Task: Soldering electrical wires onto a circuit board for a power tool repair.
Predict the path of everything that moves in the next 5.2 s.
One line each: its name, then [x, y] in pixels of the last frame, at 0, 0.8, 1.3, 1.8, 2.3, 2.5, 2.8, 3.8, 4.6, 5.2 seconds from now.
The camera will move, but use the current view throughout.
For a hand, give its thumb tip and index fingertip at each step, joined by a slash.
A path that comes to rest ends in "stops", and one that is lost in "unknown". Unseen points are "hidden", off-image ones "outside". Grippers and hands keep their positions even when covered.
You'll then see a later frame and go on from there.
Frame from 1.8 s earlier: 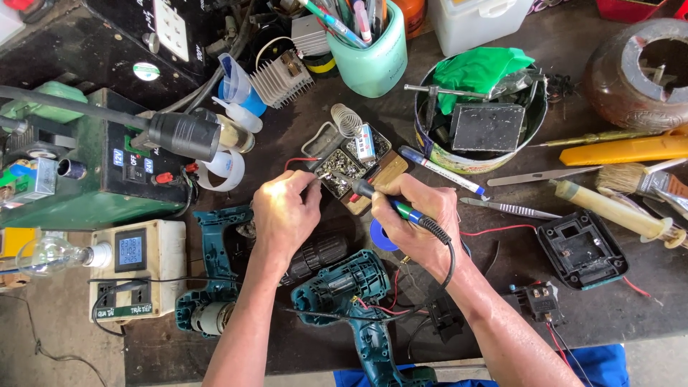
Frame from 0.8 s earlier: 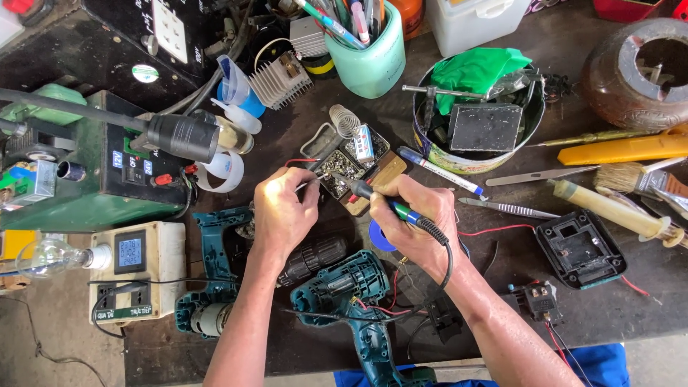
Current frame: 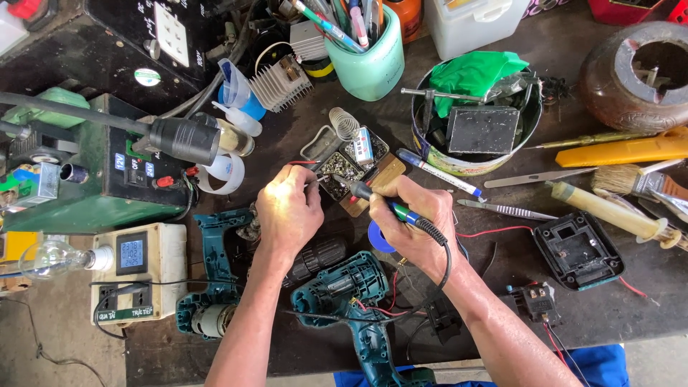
short white wire: [310, 184] [315, 182] [240, 215] [239, 210] [242, 214] [244, 214] [245, 227] [245, 269] [243, 233] [244, 234]

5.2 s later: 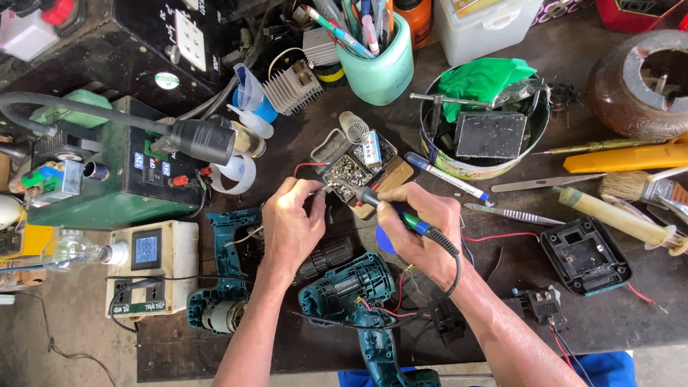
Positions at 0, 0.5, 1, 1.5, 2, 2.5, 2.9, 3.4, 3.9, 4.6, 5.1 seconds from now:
short white wire: [256, 231] [254, 234] [253, 236] [254, 238] [253, 243] [252, 243] [253, 241] [253, 241] [253, 240] [254, 241] [258, 247]
left hand: [319, 195]/[323, 190] [315, 195]/[319, 189] [315, 193]/[316, 187] [313, 190]/[317, 187] [311, 190]/[318, 188] [313, 190]/[317, 186] [313, 191]/[316, 185] [313, 192]/[316, 185] [310, 187]/[314, 184] [307, 185]/[315, 187] [320, 189]/[322, 186]

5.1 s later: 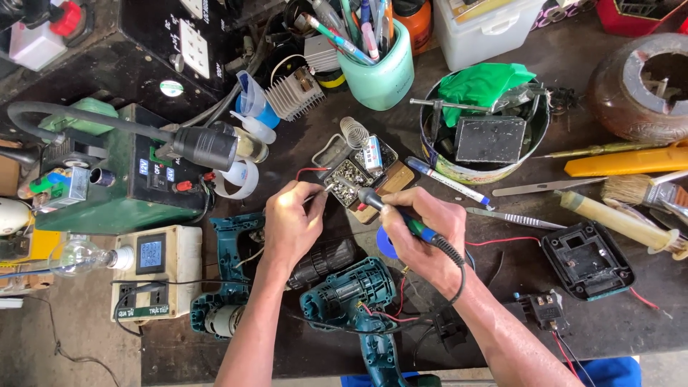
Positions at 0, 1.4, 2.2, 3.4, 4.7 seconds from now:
short white wire: [259, 252] [260, 242] [252, 214] [263, 247] [260, 251]
right hand: [388, 207]/[384, 205] [378, 207]/[375, 206] stops

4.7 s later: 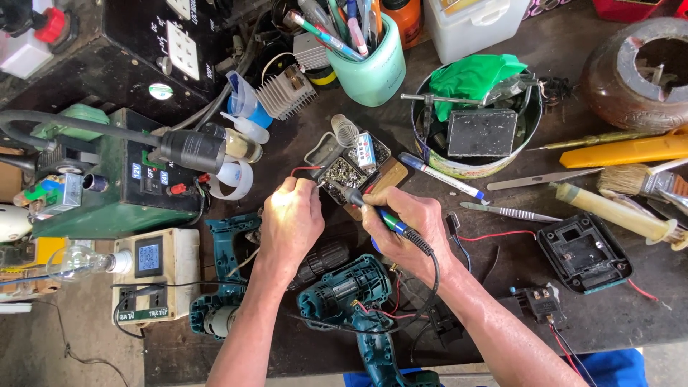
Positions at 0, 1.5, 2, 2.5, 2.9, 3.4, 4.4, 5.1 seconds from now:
short white wire: [255, 254] [249, 211] [249, 209] [247, 209] [248, 222] [254, 217] [249, 211] [249, 209]

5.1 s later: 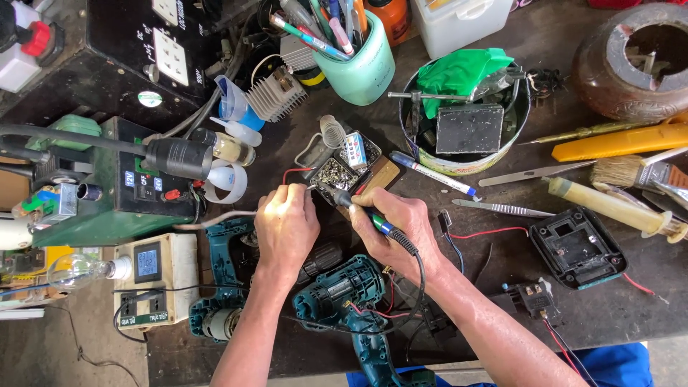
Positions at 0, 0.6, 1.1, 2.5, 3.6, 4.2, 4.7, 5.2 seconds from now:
short white wire: [241, 213] [241, 222] [242, 237] [218, 238] [237, 230] [240, 224] [239, 223] [236, 213]
left hand: [304, 195]/[303, 193] [302, 193]/[306, 190] [295, 196]/[303, 195] [289, 195]/[294, 193] [300, 195]/[303, 192] stops

